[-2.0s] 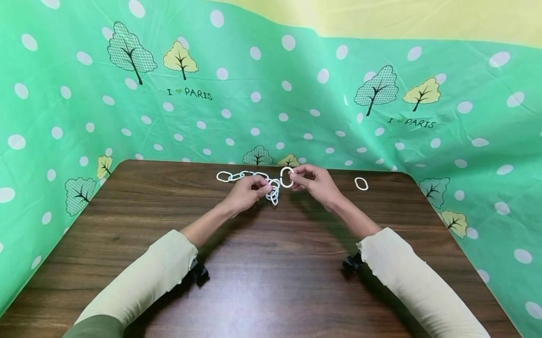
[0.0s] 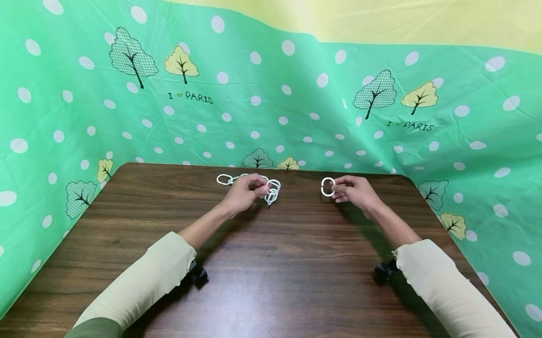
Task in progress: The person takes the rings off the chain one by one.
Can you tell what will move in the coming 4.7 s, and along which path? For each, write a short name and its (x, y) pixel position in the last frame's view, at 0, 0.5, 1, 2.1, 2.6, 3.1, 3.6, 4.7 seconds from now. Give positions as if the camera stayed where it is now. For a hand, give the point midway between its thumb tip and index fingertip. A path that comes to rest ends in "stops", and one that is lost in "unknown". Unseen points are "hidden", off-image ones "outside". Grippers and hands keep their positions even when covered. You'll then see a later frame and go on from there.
white oval plastic ring: (328, 187) (336, 188) (340, 190) (351, 186) (358, 186) (365, 184) (371, 184) (375, 186)
right hand: (340, 186) (348, 187) (352, 188) (366, 184) (374, 183) (380, 182) (387, 181) (389, 186)

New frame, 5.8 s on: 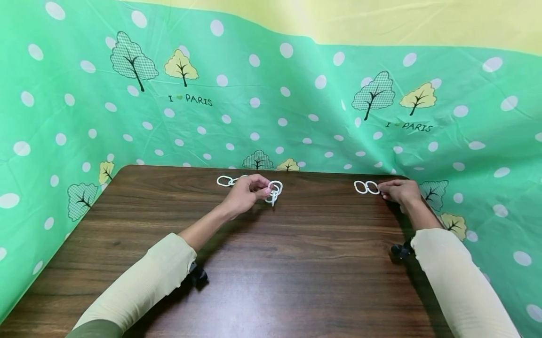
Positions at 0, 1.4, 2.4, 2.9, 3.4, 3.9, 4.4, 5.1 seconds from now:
right hand: (389, 187) (376, 182) (354, 183) (343, 185) (329, 185) (318, 186) (304, 188) (291, 188)

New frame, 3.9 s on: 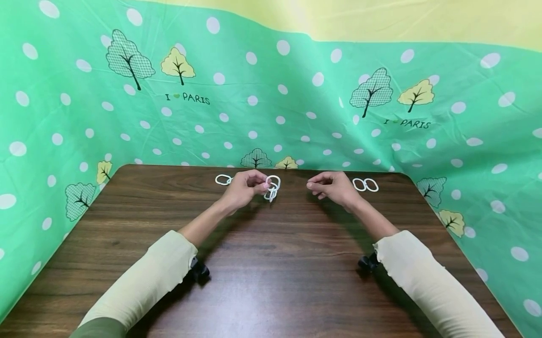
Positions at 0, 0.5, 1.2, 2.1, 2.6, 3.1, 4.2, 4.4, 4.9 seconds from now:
white plastic ring chain: (265, 186) (266, 187) (267, 190) (267, 190) (266, 189) (258, 184) (254, 181) stops
right hand: (317, 185) (303, 186) (289, 186) (286, 185) stops

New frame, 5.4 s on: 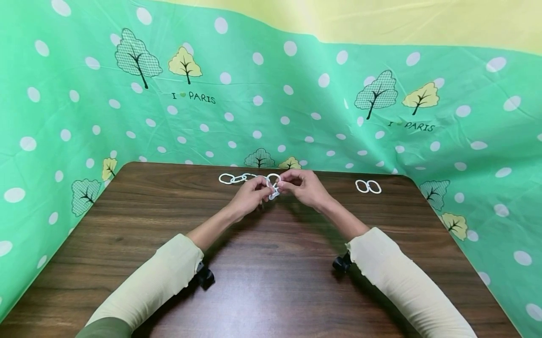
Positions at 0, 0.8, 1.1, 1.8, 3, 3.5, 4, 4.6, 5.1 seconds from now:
white oval plastic ring: (274, 180) (274, 181) (276, 179) (280, 177) (303, 183) (313, 186) (322, 186) (332, 185) (338, 188)
right hand: (286, 185) (287, 184) (288, 184) (290, 181) (315, 184) (326, 186) (335, 187) (343, 185) (349, 188)

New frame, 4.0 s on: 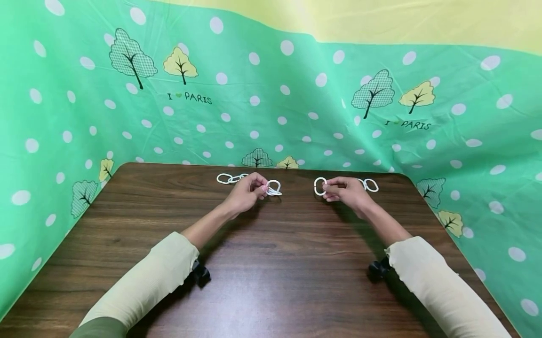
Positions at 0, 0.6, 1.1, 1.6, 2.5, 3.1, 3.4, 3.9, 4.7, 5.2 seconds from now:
white oval plastic ring: (320, 186) (329, 184) (336, 188) (339, 188) (347, 188) stops
right hand: (332, 187) (341, 184) (347, 187) (352, 188) (363, 190) (357, 185) (350, 184) (338, 185) (321, 188) (311, 191)

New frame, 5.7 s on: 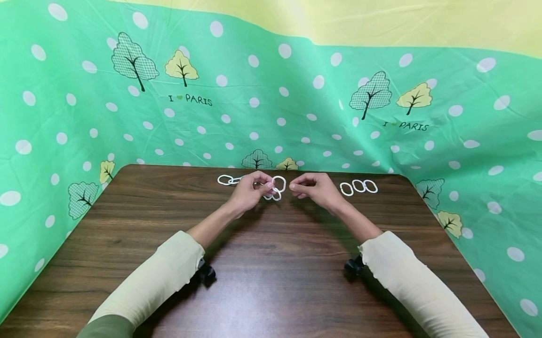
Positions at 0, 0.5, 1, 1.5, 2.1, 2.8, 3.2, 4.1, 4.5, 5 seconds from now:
white plastic ring chain: (265, 186) (271, 187) (271, 187) (271, 186) (266, 185) (267, 183) (270, 187) (270, 190) (271, 193) (272, 194)
left hand: (282, 185) (281, 182) (280, 181) (278, 189) (285, 199) (280, 192) (279, 188) (278, 187) (279, 185) (281, 184)
right hand: (298, 186) (291, 181) stops

